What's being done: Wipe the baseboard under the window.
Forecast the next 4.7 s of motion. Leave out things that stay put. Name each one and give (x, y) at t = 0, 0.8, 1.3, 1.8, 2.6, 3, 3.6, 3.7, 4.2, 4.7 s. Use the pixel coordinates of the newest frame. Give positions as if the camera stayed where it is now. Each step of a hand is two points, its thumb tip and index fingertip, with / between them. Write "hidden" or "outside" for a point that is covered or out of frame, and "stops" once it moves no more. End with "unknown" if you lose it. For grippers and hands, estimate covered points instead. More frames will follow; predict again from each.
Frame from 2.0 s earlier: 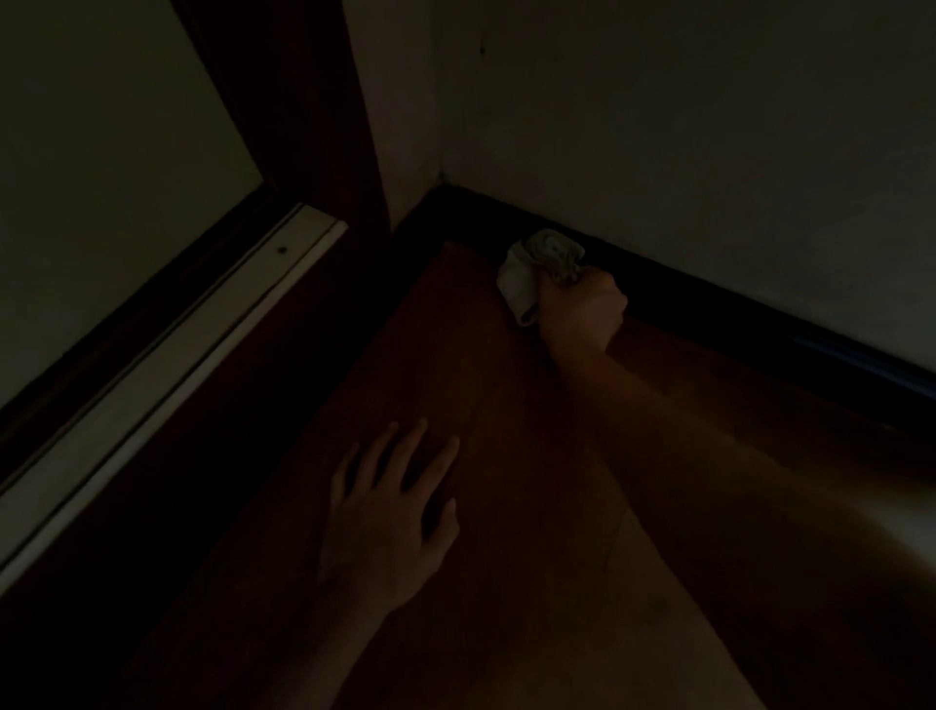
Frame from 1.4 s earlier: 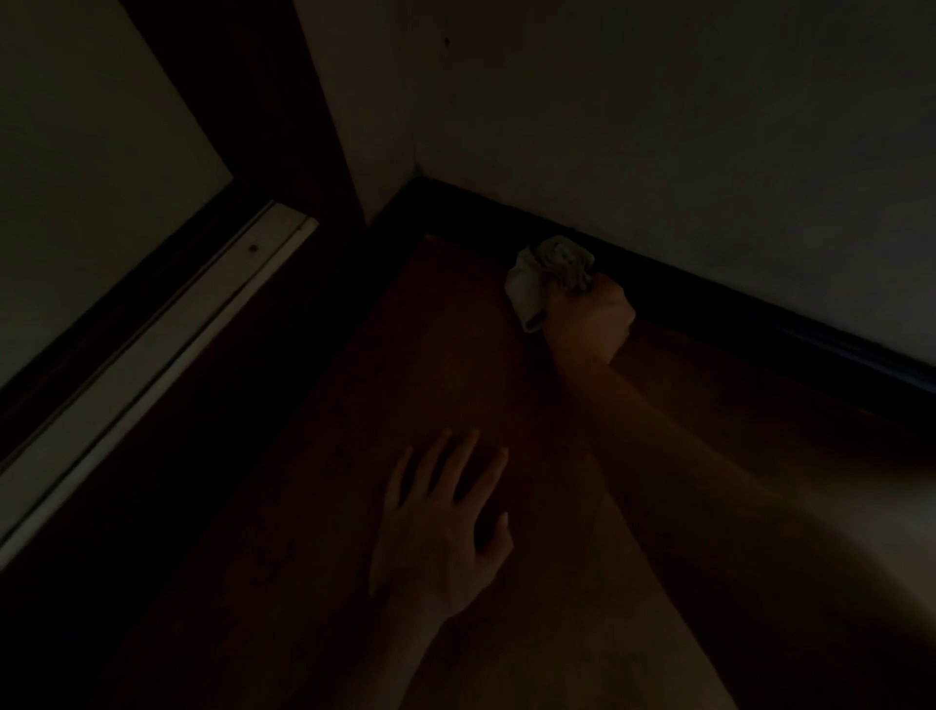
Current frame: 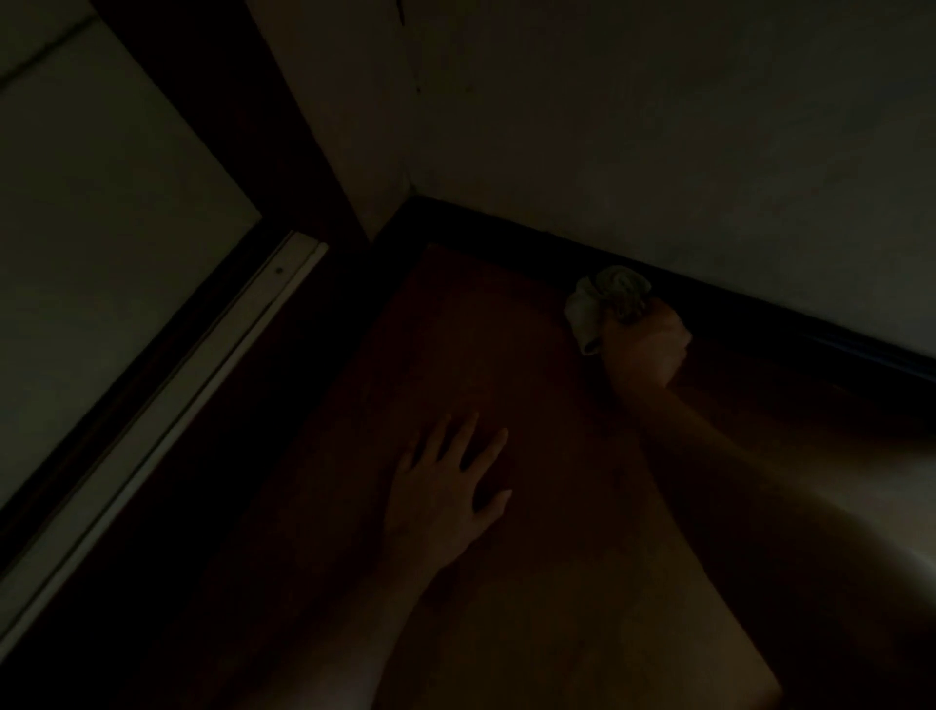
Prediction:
gray cleaning cloth: (605, 305) (622, 309) (592, 299) (692, 334) (612, 306) (656, 321) (674, 327) (686, 331) (607, 302) (721, 343)
left hand: (513, 488)/(506, 422) (531, 492)/(532, 433) (530, 491)/(532, 434) (572, 477)/(567, 411) (567, 474)/(563, 422) (564, 476)/(560, 424) (568, 473)/(562, 425) (568, 476)/(560, 428) (567, 470)/(565, 418) (569, 472)/(558, 426)
right hand: (615, 306)/(626, 321) (634, 311)/(645, 324) (604, 301)/(612, 318) (706, 337)/(716, 349) (627, 312)/(635, 328) (671, 325)/(683, 341) (687, 331)/(703, 342) (700, 337)/(712, 349) (614, 308)/(629, 324) (734, 349)/(748, 358)

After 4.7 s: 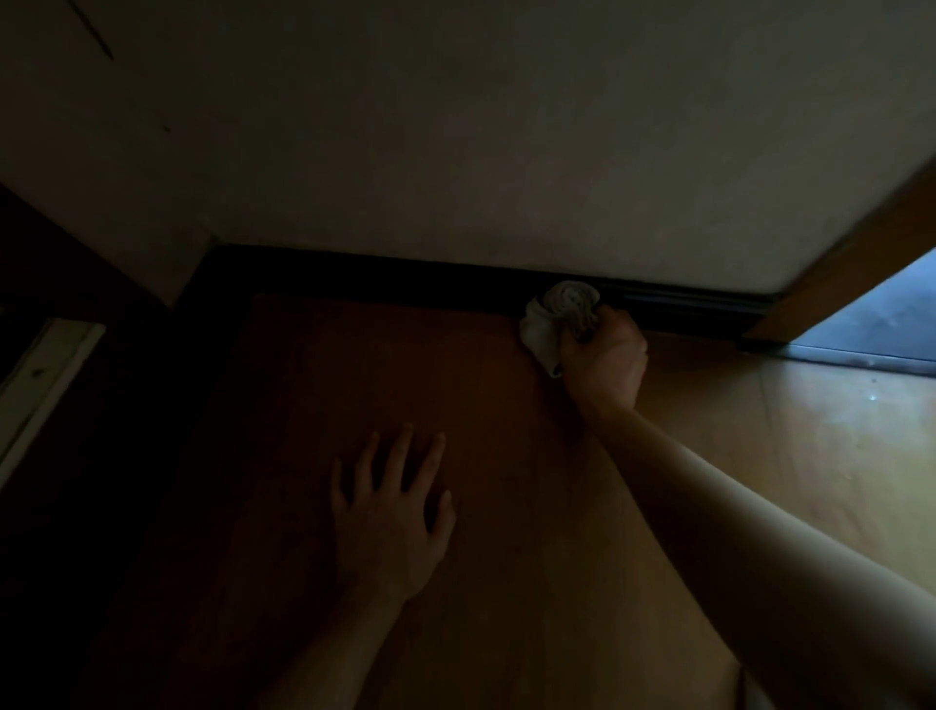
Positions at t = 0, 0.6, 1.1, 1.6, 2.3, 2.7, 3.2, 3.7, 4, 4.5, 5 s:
gray cleaning cloth: (557, 322) (568, 322) (506, 317) (595, 327) (621, 329) (564, 323) (521, 318) (662, 332) (641, 329) (622, 328) (543, 320)
left hand: (450, 493)/(434, 447) (449, 492)/(435, 430) (449, 488)/(436, 428) (459, 485)/(440, 428) (463, 479)/(443, 424) (461, 479)/(442, 422) (461, 480)/(443, 426) (493, 474)/(481, 423) (491, 475)/(477, 431) (489, 473)/(477, 427) (486, 473)/(477, 422)
right hand: (568, 325)/(583, 330) (580, 325)/(593, 330) (517, 320)/(531, 327) (614, 329)/(622, 334) (637, 330)/(647, 336) (575, 327)/(593, 331) (536, 322)/(551, 333) (677, 340)/(691, 337) (656, 335)/(671, 335) (633, 331)/(648, 338) (556, 318)/(571, 330)

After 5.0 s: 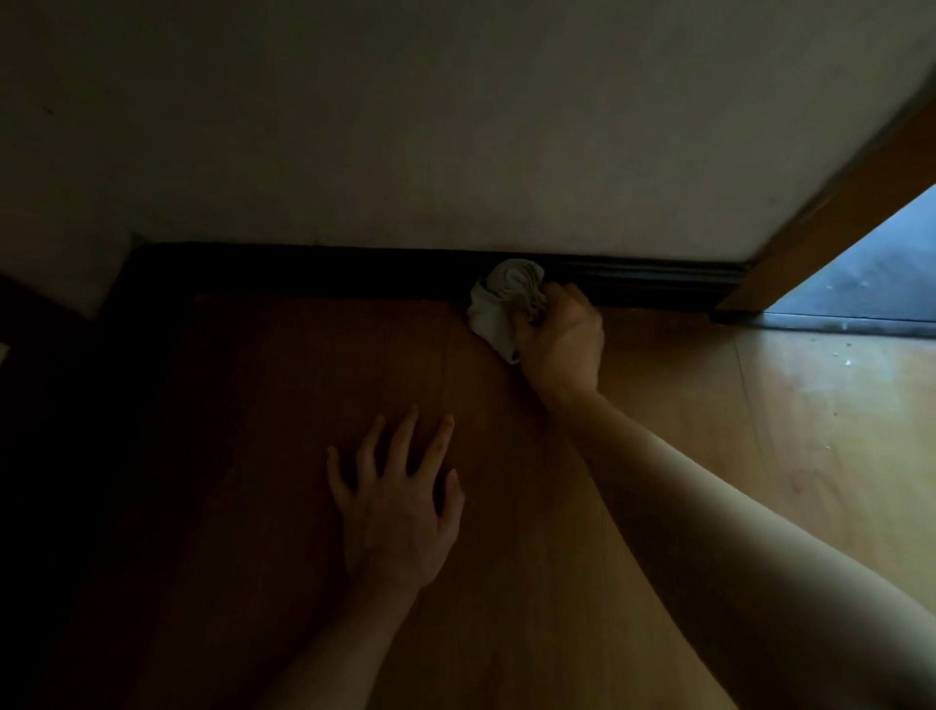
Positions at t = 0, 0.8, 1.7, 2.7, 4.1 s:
gray cleaning cloth: (506, 305) (606, 308) (586, 307) (702, 316) (652, 310)
left hand: (455, 472)/(443, 418) (463, 477)/(447, 427) (509, 475)/(500, 412) (502, 489)/(485, 437) (495, 481)/(483, 429)
right hand: (519, 302)/(537, 314) (622, 309)/(636, 302) (601, 313)/(612, 309) (720, 318)/(729, 321) (670, 309)/(689, 303)

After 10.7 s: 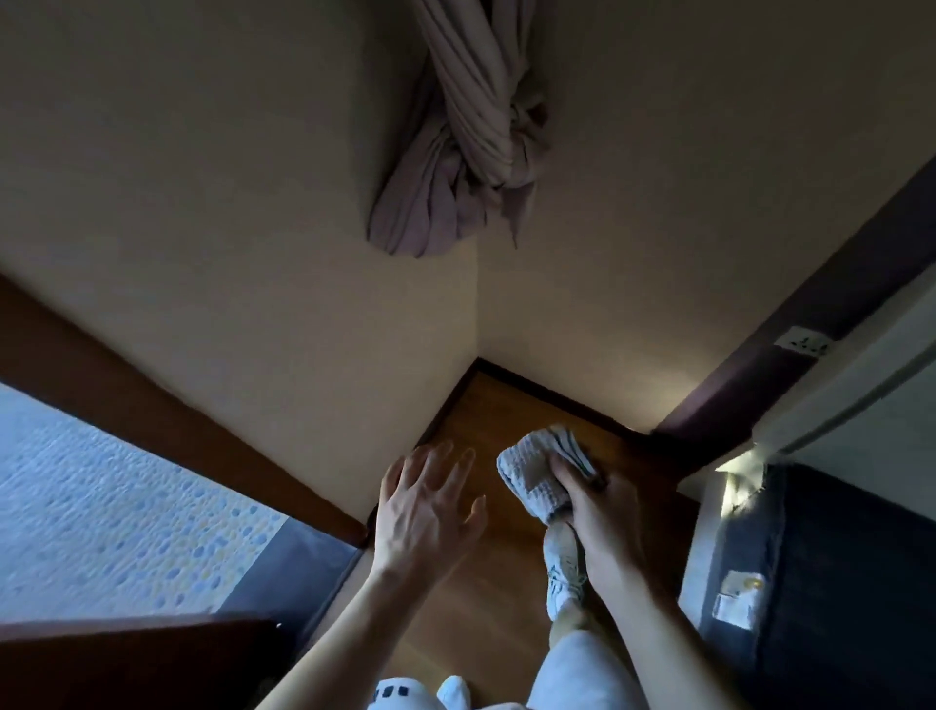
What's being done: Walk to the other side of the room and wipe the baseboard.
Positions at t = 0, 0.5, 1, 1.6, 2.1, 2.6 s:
gray cleaning cloth: (544, 470) (480, 373) (412, 445) (410, 495) (399, 523) (382, 531)
left hand: (479, 503)/(464, 458) (448, 447)/(415, 432) (406, 545)/(370, 537) (421, 544)/(400, 541) (423, 566)/(404, 556) (424, 569)/(406, 559)
right hand: (550, 458)/(552, 460) (475, 365)/(474, 357) (404, 436)/(400, 431) (405, 494)/(405, 492) (396, 524)/(396, 519) (381, 531)/(383, 523)

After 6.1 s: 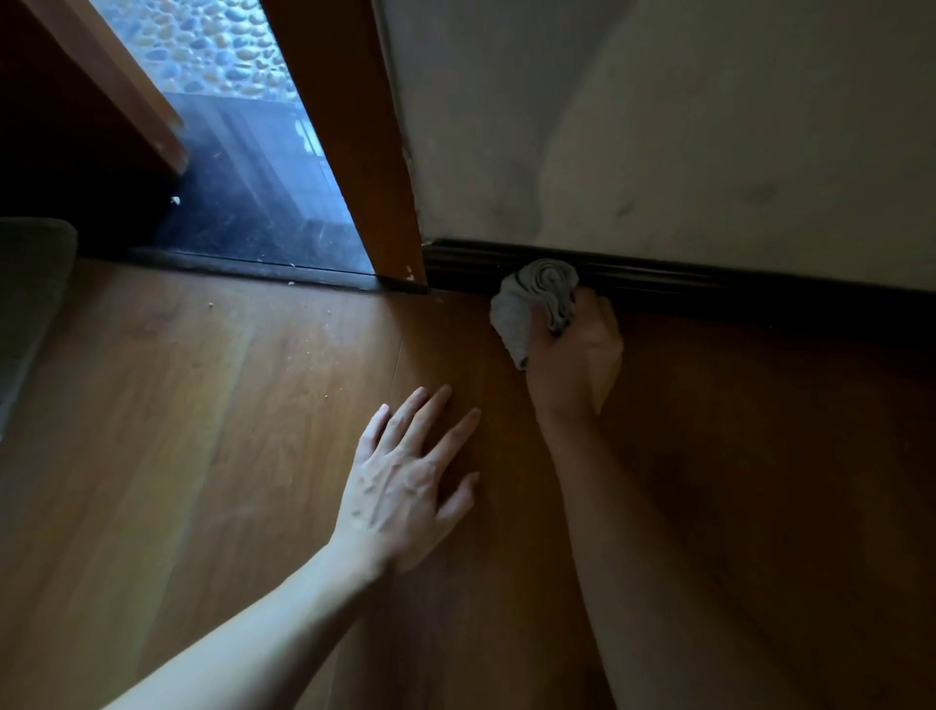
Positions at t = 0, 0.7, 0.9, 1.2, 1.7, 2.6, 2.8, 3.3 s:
gray cleaning cloth: (532, 306) (531, 307) (576, 313) (573, 314) (556, 311) (641, 320) (653, 322) (613, 316)
right hand: (544, 307)/(562, 306) (543, 304)/(562, 306) (588, 317)/(608, 321) (583, 311)/(599, 316) (567, 312)/(583, 314) (657, 321)/(665, 328) (668, 322)/(676, 327) (626, 315)/(641, 314)

